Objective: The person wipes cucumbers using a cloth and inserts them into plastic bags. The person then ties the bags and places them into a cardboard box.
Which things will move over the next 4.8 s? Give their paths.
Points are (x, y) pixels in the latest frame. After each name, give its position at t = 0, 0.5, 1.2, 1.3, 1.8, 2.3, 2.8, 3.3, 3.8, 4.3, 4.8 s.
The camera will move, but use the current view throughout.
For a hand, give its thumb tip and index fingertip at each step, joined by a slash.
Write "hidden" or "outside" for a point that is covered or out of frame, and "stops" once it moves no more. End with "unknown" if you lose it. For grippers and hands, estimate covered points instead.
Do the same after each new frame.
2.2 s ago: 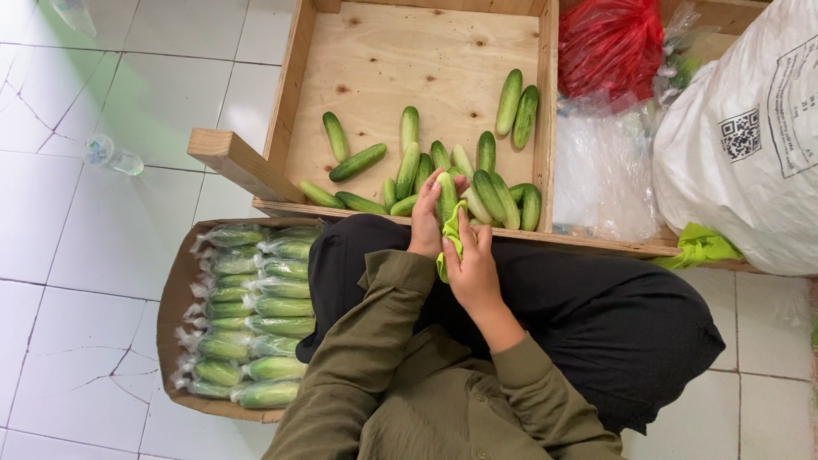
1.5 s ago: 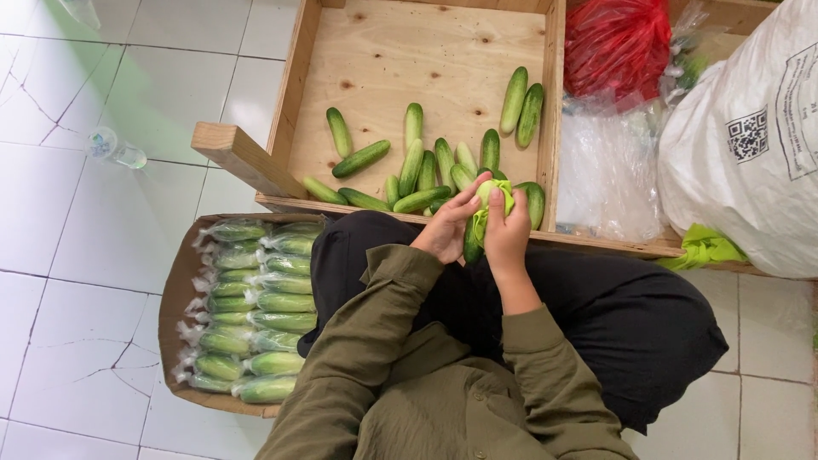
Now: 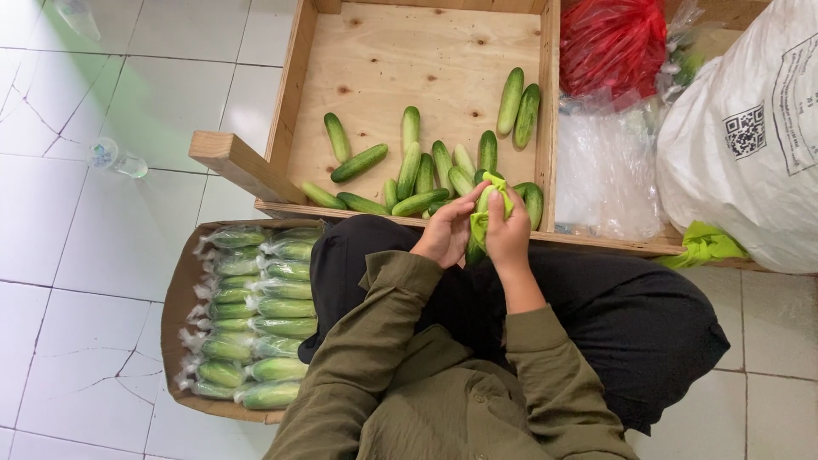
green cucumber: (483, 220) (476, 213) (466, 211) (464, 213) (464, 215) (449, 201) (456, 212) (436, 210) (446, 221) (561, 243) (621, 251)
lime green cloth: (489, 208) (481, 201) (466, 205) (465, 205) (468, 205) (459, 244) (457, 222) (451, 254) (469, 214) (479, 219) (479, 219)
left hand: (473, 202)/(481, 181) (472, 198)/(476, 172) (456, 194)/(460, 173) (456, 194)/(459, 170) (458, 193)/(457, 173) (433, 179)/(428, 161) (446, 178)/(460, 172) (412, 182)/(417, 179) (423, 189)/(427, 182) (531, 198)/(547, 198) (618, 216)/(626, 201)
right hand: (492, 191)/(493, 179) (485, 195)/(488, 169) (471, 199)/(474, 170) (466, 204)/(471, 175) (471, 200)/(477, 172) (461, 240)/(468, 212) (462, 216)/(468, 188) (451, 242)/(448, 220) (480, 219)/(486, 203) (556, 255)/(564, 242) (619, 265)/(611, 241)

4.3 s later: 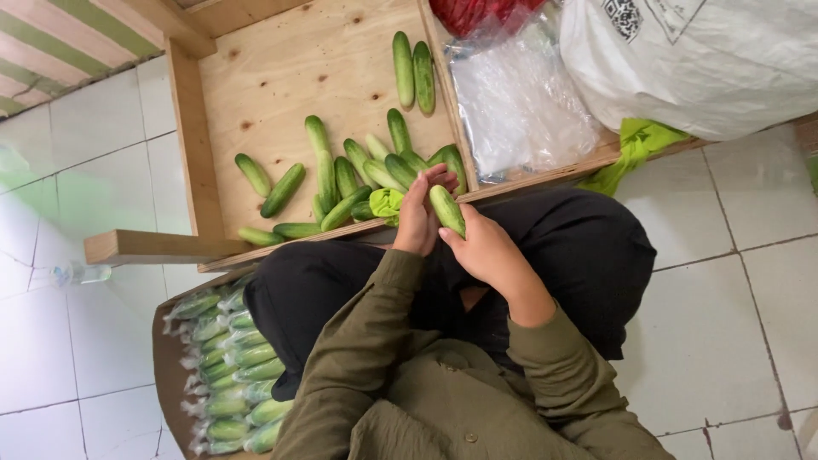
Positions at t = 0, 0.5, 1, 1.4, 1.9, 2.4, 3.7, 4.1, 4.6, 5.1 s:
green cucumber: (449, 215) (509, 201) (511, 178) (521, 170) (546, 167) (479, 187) (371, 243) (350, 253) (338, 254) (327, 262)
clear plastic bag: hidden hidden hidden hidden (503, 139) (424, 207) (348, 243) (376, 247) (364, 270) (341, 281)
left hand: (421, 173)/(442, 166) (539, 148)/(543, 129) (553, 149)/(544, 143) (536, 157)/(534, 153) (465, 173)/(479, 156) (379, 236)/(338, 187) (356, 244)/(348, 240) (376, 255)/(363, 240) (376, 259)/(364, 237) (358, 267)/(344, 245)
right hand: (441, 231)/(457, 210) (507, 217)/(498, 193) (509, 189)/(501, 174) (515, 174)/(508, 161) (541, 155)/(535, 158) (441, 200)/(465, 177) (379, 254)/(384, 229) (355, 260)/(345, 236) (309, 268)/(307, 237) (328, 257)/(322, 246)

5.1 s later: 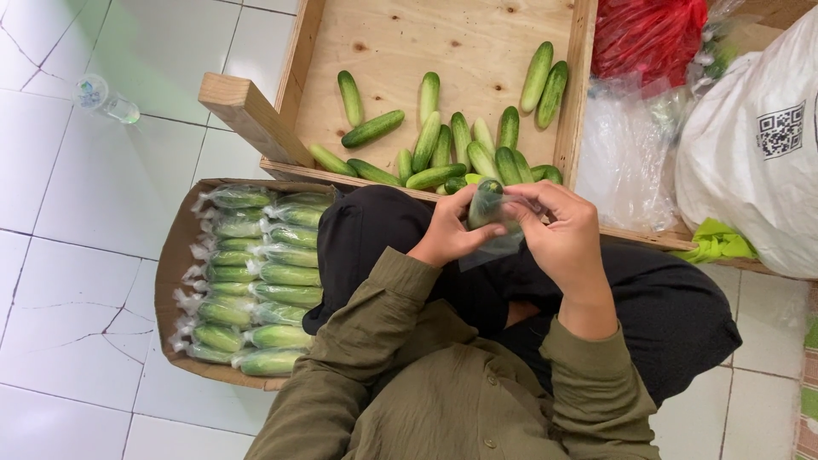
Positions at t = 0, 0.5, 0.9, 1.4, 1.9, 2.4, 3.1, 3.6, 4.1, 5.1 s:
green cucumber: (486, 206) (493, 213) (474, 198) (485, 206) (496, 218) (463, 194) (448, 200) (443, 201) (448, 202) (458, 217)
clear plastic bag: (491, 230) (516, 215) (489, 164) (516, 180) (541, 195) (454, 145) (440, 153) (431, 151) (438, 158) (446, 169)
left hand: (507, 225)/(501, 198) (520, 245)/(516, 195) (510, 205)/(512, 208) (513, 221)/(514, 216) (517, 239)/(514, 236) (480, 181)/(495, 164) (449, 170)/(458, 160) (430, 159)/(448, 157) (406, 162)/(456, 156) (458, 179)/(468, 173)
right hand: (502, 201)/(506, 188) (520, 201)/(537, 171) (525, 200)/(532, 179) (513, 210)/(527, 190) (639, 141)/(629, 137) (490, 218)/(492, 204) (495, 219)/(489, 204) (468, 231)/(473, 210) (445, 242)/(445, 224) (479, 245)/(478, 230)

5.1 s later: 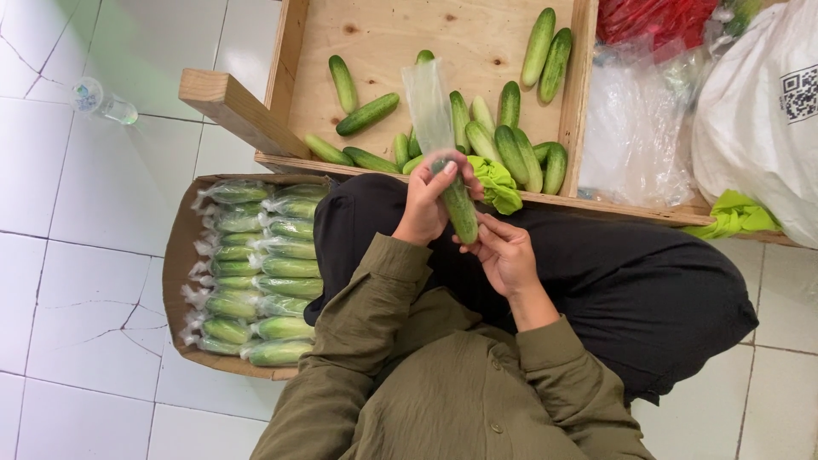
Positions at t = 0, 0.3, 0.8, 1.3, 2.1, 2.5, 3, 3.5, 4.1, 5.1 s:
green cucumber: (455, 202) (452, 212) (469, 241) (463, 247) (494, 229) (506, 223) (584, 296) (539, 220) (503, 204) (513, 256)
clear plastic bag: (441, 153) (452, 164) (507, 213) (504, 210) (525, 213) (547, 209) (586, 285) (539, 213) (507, 193) (512, 250)
left hand: (452, 163)/(463, 155) (460, 164)/(467, 173) (509, 222)/(502, 235) (507, 219)/(491, 235) (526, 222)/(530, 213) (539, 216)/(538, 201) (629, 252)/(624, 245) (528, 157)/(519, 158) (509, 180)/(503, 178) (513, 231)/(509, 224)
right hand: (479, 229)/(477, 214) (483, 214)/(478, 199) (505, 192)/(514, 184) (524, 233)/(529, 173) (525, 209)/(532, 201) (596, 199)/(601, 194) (617, 190)/(608, 184) (481, 191)/(486, 185) (513, 189)/(511, 191) (509, 222)/(509, 206)

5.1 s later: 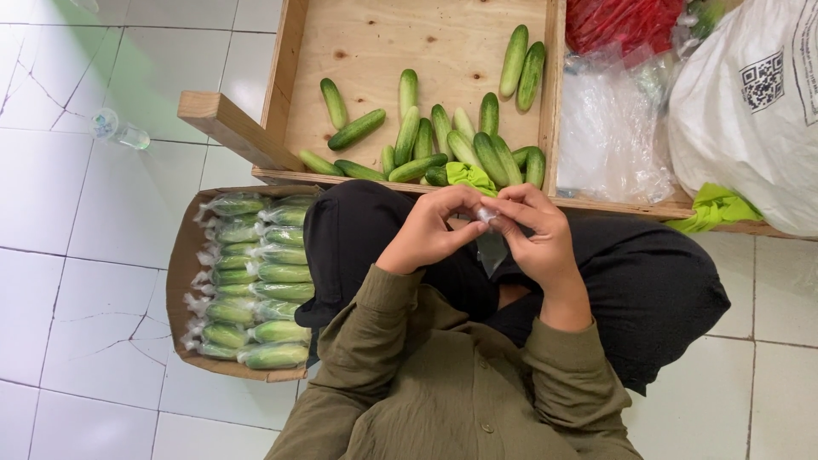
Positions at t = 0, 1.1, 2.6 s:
green cucumber: (491, 245) (464, 260) (437, 291)
clear plastic bag: (489, 240) (463, 254) (445, 279)
left hand: (490, 223)/(485, 216) (475, 209)/(477, 207) (475, 235)/(477, 222)
right hand: (485, 214)/(483, 198) (481, 213)/(482, 220) (496, 211)/(496, 221)

